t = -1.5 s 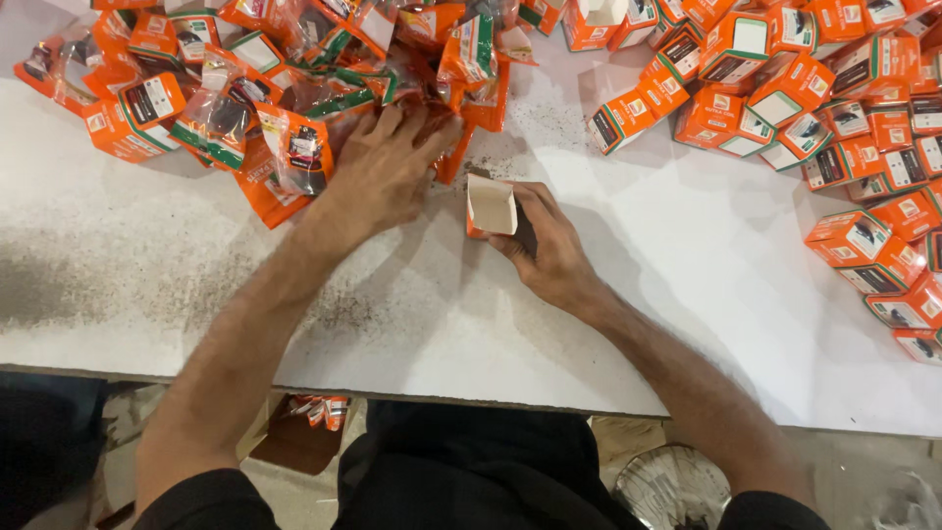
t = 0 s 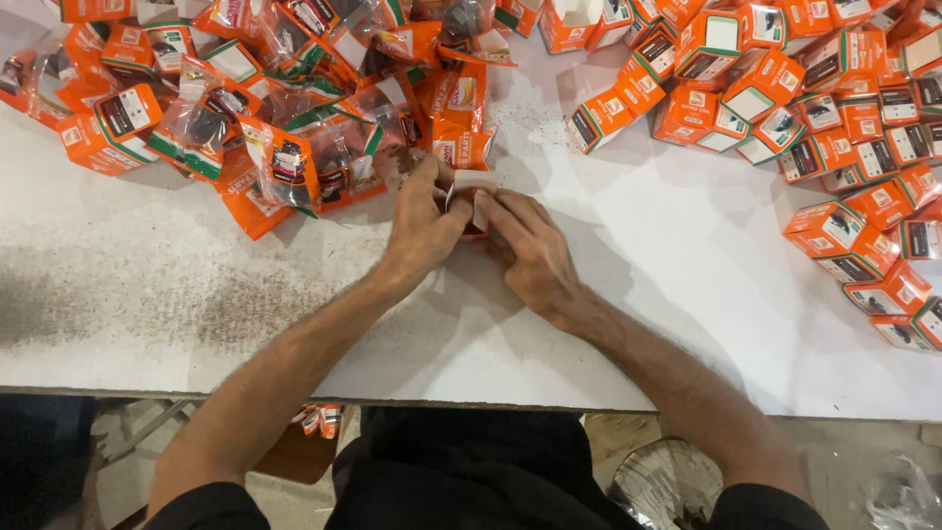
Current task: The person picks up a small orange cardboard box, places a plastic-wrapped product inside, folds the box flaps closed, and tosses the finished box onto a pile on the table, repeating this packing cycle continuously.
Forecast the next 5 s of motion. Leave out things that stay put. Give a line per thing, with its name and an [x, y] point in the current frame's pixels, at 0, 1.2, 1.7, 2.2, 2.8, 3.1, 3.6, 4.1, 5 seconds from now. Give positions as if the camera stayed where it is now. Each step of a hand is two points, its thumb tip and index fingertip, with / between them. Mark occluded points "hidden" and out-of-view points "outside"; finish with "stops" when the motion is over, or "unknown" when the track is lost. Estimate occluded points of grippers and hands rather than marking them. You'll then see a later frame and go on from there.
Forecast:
small orange cardboard box: [471, 209] [475, 220] [578, 151] [630, 154] [705, 157] stops
small orange cardboard box: [570, 22] [570, 22] [570, 22] [593, 114] [507, 213] [495, 219] [486, 214] [484, 206] [491, 216]
orange and clear plastic packet: [461, 144] [461, 144] [461, 144] [461, 144] [481, 202] [487, 208] [481, 206] [482, 210] hidden
left hand: [463, 198]/[458, 186] [477, 253]/[470, 232] [528, 116]/[542, 89] [541, 135]/[584, 110] [457, 216]/[470, 200] [487, 238]/[498, 204] [476, 195]/[458, 158] [459, 200]/[478, 192] [484, 245]/[483, 230]
right hand: [488, 246]/[484, 197] [488, 253]/[501, 202] [548, 165]/[580, 109] [566, 172]/[623, 103] [499, 239]/[514, 196] [503, 245]/[506, 199] [496, 243]/[507, 189] [504, 242]/[493, 201] [500, 247]/[517, 196]

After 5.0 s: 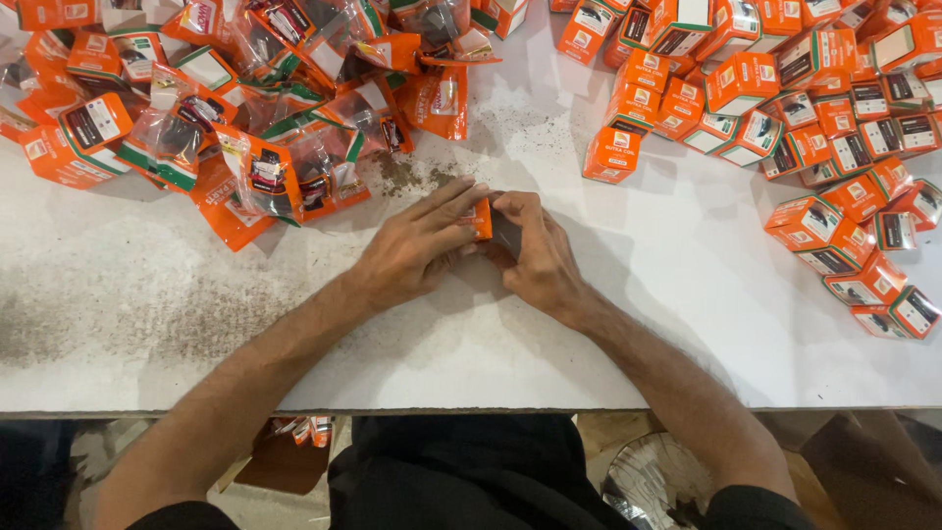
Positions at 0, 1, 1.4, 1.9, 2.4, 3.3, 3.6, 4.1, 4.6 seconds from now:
small orange cardboard box: [475, 219] [616, 115] stops
small orange cardboard box: [500, 15] [548, 162] [497, 192] [490, 214] [483, 206] [478, 206] [477, 208] [489, 181] [578, 67]
orange and clear plastic packet: [437, 100] [437, 100] [453, 93] [481, 206] [477, 204] hidden hidden hidden hidden
left hand: [470, 248]/[468, 233] [513, 185]/[529, 153] [440, 128]/[468, 78] [465, 237]/[482, 197] [470, 195]/[460, 162] [468, 193]/[478, 175] [470, 227]/[471, 207] [475, 210]/[488, 184] [492, 26]/outside
right hand: [486, 250]/[502, 199] [530, 199]/[561, 137] [497, 225]/[505, 178] [494, 236]/[494, 184] [491, 238]/[498, 180] [479, 237]/[493, 204] [485, 237]/[507, 193] [497, 206]/[491, 182] [543, 171]/[609, 99]

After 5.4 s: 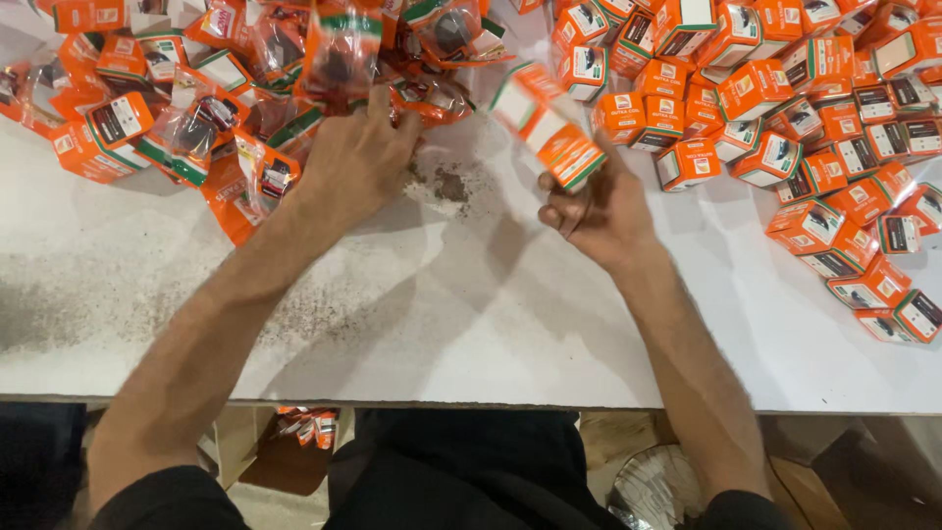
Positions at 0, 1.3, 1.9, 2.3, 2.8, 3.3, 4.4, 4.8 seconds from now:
small orange cardboard box: [556, 135] [479, 211] [473, 210] [472, 210] [475, 223] [481, 218] [710, 71] [710, 71]
small orange cardboard box: hidden hidden hidden hidden hidden hidden [522, 197] [500, 204]
orange and clear plastic packet: [368, 125] [476, 213] [473, 214] [468, 214] hidden hidden hidden hidden
orange and clear plastic packet: [433, 99] [433, 99] [433, 99] [433, 99] [433, 99] [433, 99] [443, 121] [446, 128]
left hand: [400, 152]/[399, 125] [473, 209]/[476, 190] [471, 196]/[463, 195] [457, 200]/[464, 196] [474, 256]/[488, 218] [473, 251]/[481, 232] [442, 168]/[470, 125] [456, 143]/[456, 116]
right hand: [608, 128]/[563, 143] [485, 249]/[483, 205] [483, 248]/[496, 197] [487, 248]/[487, 213] [485, 247]/[510, 208] [486, 249]/[486, 223] [513, 220]/[527, 171] [499, 233]/[510, 187]

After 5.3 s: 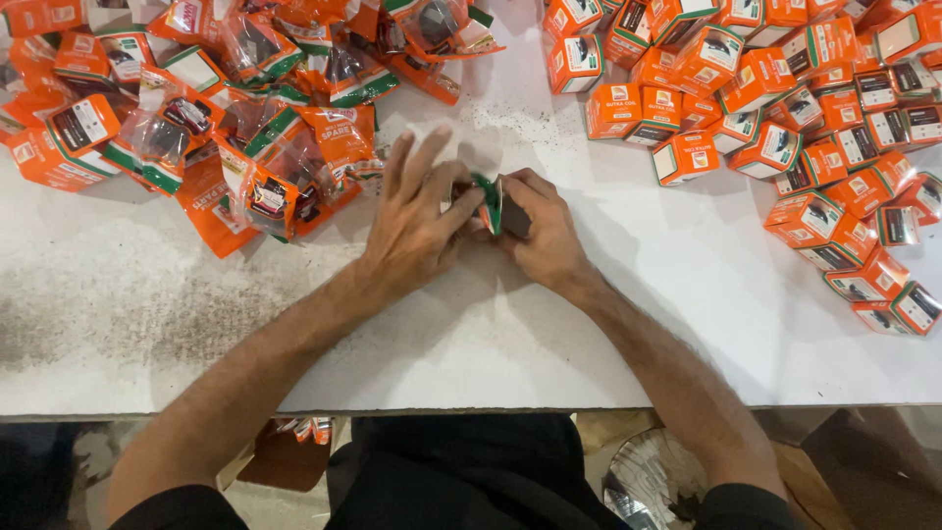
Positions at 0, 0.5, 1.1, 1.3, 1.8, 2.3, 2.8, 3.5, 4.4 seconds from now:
small orange cardboard box: [490, 209] [477, 198] [482, 200] [479, 199] [485, 183] hidden hidden hidden hidden
small orange cardboard box: hidden hidden hidden hidden hidden outside [458, 203] [482, 219] [462, 202]
orange and clear plastic packet: [484, 203] [469, 189] hidden hidden hidden hidden hidden hidden hidden
orange and clear plastic packet: [343, 140] [343, 140] [343, 140] [343, 140] [343, 140] [343, 140] [319, 111] [471, 217] [459, 204]
left hand: [481, 220]/[482, 193] [467, 179]/[452, 166] [466, 198]/[476, 169] [467, 225]/[475, 194] [476, 218]/[481, 198] outside [362, 157]/[371, 111] [467, 232]/[453, 225] [467, 198]/[457, 186]
right hand: [492, 235]/[489, 181] [497, 230]/[491, 181] [489, 227]/[497, 186] [491, 230]/[506, 187] [510, 205]/[501, 190] [563, 168]/[586, 108] [455, 243]/[472, 163] [479, 233]/[481, 187] [470, 237]/[504, 174]

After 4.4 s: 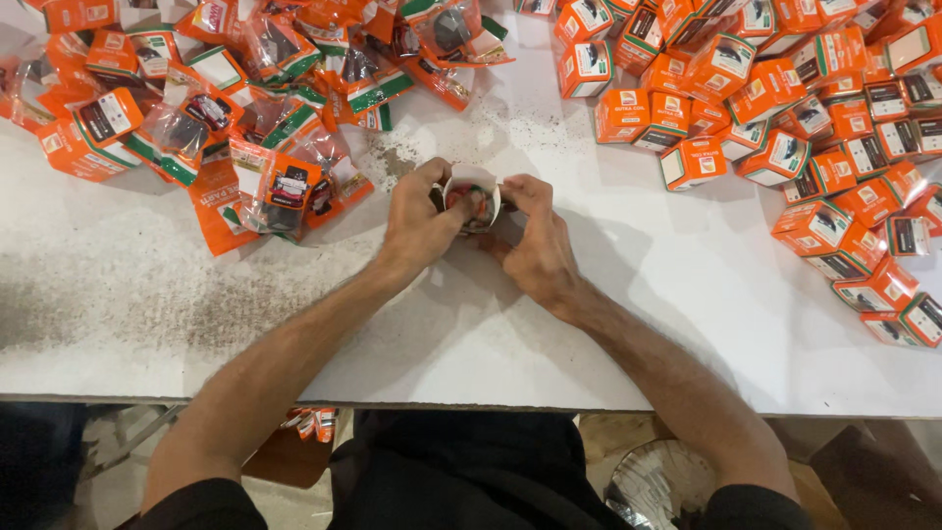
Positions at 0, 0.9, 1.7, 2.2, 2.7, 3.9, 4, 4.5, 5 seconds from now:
small orange cardboard box: [471, 203] [475, 212] [472, 211] [482, 201] [612, 74] stops
small orange cardboard box: hidden hidden hidden hidden hidden [494, 208] [482, 204] [475, 195] [474, 194]
orange and clear plastic packet: [274, 190] [274, 190] [274, 190] [274, 190] [274, 190] [484, 202] [477, 197] [473, 194] hidden
left hand: [476, 200]/[467, 188] [458, 214]/[466, 182] [461, 240]/[470, 219] [461, 226]/[473, 204] [559, 35]/outside [480, 217]/[485, 188] [472, 213]/[478, 179] [472, 189]/[468, 169] [474, 184]/[471, 181]
right hand: [478, 239]/[514, 177] [482, 241]/[487, 195] [478, 238]/[498, 199] [510, 228]/[501, 213] [519, 188]/[589, 120] [494, 228]/[491, 173] [486, 231]/[488, 174] [490, 233]/[495, 176] [490, 229]/[485, 191]

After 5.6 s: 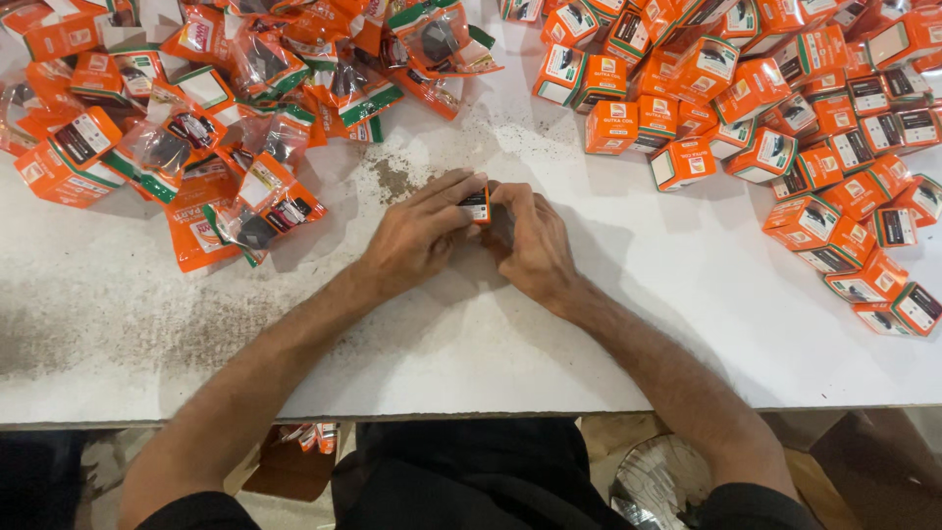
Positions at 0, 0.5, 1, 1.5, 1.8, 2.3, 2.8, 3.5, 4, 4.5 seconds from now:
small orange cardboard box: [474, 205] [532, 137] [637, 75] stops
orange and clear plastic packet: [269, 208] [269, 208] [255, 201] [243, 196] [432, 213] [461, 215] hidden hidden hidden hidden
left hand: [475, 229]/[474, 207] [487, 178]/[487, 150] [490, 17]/outside [283, 197]/[280, 161] [426, 250]/[434, 231] [450, 223]/[452, 208] [447, 208]/[435, 198] [454, 239]/[461, 209] [445, 246]/[459, 224] outside
right hand: [487, 239]/[497, 200] [535, 160]/[553, 111] [539, 179]/[589, 113] [458, 241]/[460, 189] [469, 239]/[468, 205] [477, 246]/[464, 190] [478, 241]/[466, 200] [474, 240]/[493, 198] [489, 234]/[472, 212] [493, 191]/[531, 131]

